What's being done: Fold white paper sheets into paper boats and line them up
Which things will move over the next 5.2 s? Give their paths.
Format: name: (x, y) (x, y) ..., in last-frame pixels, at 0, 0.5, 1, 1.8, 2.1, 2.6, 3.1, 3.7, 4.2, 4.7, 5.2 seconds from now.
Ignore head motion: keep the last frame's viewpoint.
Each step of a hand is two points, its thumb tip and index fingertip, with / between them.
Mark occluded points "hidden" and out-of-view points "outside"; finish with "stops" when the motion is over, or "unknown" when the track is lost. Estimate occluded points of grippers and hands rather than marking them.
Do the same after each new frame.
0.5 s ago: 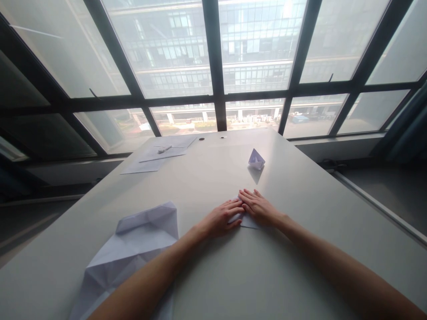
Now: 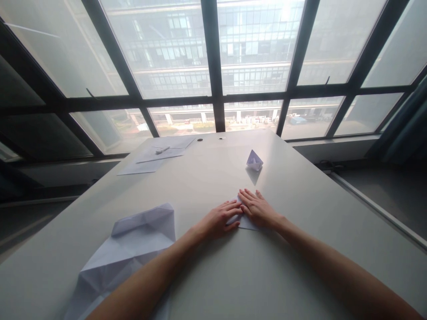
white paper being folded: (241, 216) (242, 215) (242, 216) (239, 216) (239, 216) (237, 215) (239, 217) (238, 210) (237, 209) (237, 208) (239, 206)
left hand: (239, 223)/(247, 214) (238, 222)/(246, 213) (238, 222)/(246, 214) (241, 223)/(241, 199) (242, 228)/(244, 202) (242, 225)/(236, 198) (243, 227)/(244, 204) (242, 225)/(241, 201) unknown
right hand: (241, 206)/(238, 194) (241, 206)/(237, 194) (241, 206)/(237, 195) (241, 207)/(237, 195) (238, 209)/(236, 194) (239, 209)/(237, 194) (240, 208)/(236, 195) (238, 210)/(235, 194) (239, 210)/(235, 196) (240, 209)/(236, 195) (245, 198)/(240, 189)

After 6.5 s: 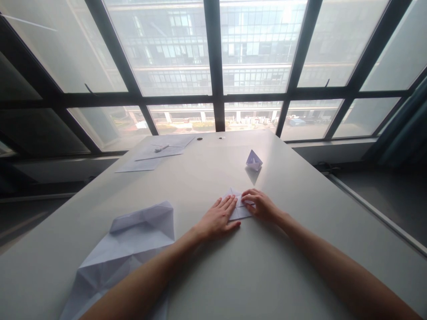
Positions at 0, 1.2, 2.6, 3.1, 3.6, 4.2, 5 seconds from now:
white paper being folded: (239, 206) (237, 207) (238, 203) (236, 201) stops
left hand: (240, 224)/(239, 200) (228, 202)/(232, 198) (241, 220)/(241, 203) (241, 219)/(242, 200) (241, 219)/(238, 201) (230, 207)/(235, 202) (230, 210)/(235, 200)
right hand: (247, 205)/(241, 204) (246, 200)/(243, 200) (240, 212)/(244, 191) (237, 213)/(235, 196) (241, 207)/(240, 193) (244, 206)/(239, 195) (244, 206)/(238, 199)

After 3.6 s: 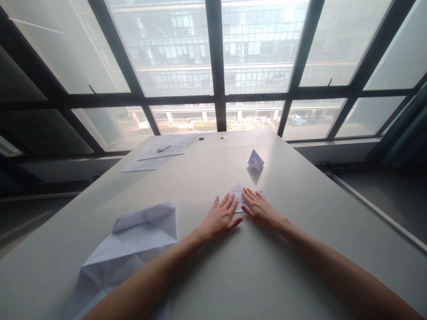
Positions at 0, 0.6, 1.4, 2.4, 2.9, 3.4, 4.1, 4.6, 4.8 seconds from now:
left hand: (243, 219)/(240, 201) (232, 206)/(236, 202) (232, 210)/(237, 200) (229, 206)/(236, 204) (239, 215)/(238, 200) (240, 216)/(234, 197) (225, 201)/(225, 196) (227, 204)/(225, 195) (227, 205)/(225, 195)
right hand: (242, 207)/(242, 193) (246, 205)/(241, 194) (246, 206)/(240, 198) (247, 203)/(239, 203) (242, 207)/(238, 202) (239, 209)/(240, 193) (248, 198)/(246, 195) (250, 200)/(247, 192) (250, 199)/(246, 188)

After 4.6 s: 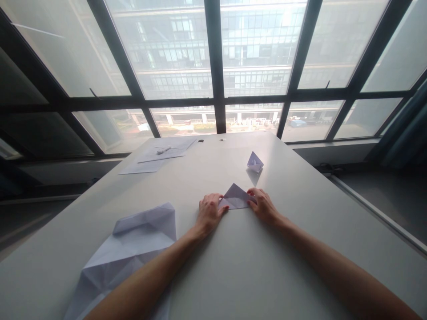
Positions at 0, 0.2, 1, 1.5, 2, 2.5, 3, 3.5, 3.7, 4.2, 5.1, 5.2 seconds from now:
left hand: (227, 206)/(224, 197) (226, 207)/(224, 197) (223, 201)/(222, 200) (221, 203)/(223, 204) (220, 200)/(224, 196) (221, 200)/(220, 200) (222, 201)/(224, 199) (225, 201)/(227, 199) (223, 200)/(223, 197) (220, 201)/(222, 203) stops
right hand: (249, 201)/(247, 194) (250, 200)/(245, 189) (253, 193)/(248, 191) (253, 194)/(248, 191) (252, 194)/(248, 191) (252, 194)/(248, 191) (252, 193)/(249, 190) (251, 193)/(248, 191) (251, 193)/(248, 191) (260, 191)/(257, 189) (254, 196)/(254, 199) (254, 197)/(253, 198)

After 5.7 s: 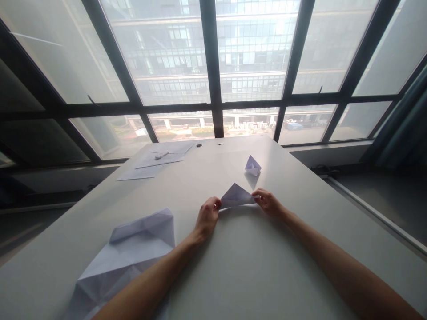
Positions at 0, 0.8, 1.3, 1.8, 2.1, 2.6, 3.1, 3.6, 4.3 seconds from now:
white paper being folded: (236, 196) (236, 196) (237, 197) (237, 197) (237, 196) (237, 196) (237, 195) (240, 201) (241, 205)
left hand: (219, 206)/(222, 208) (219, 206)/(222, 208) (219, 205)/(222, 207) (219, 205)/(221, 207) (219, 204)/(221, 206) (220, 204)/(222, 206) (221, 204)/(224, 204) (225, 209)/(229, 211) (232, 216)/(235, 221)

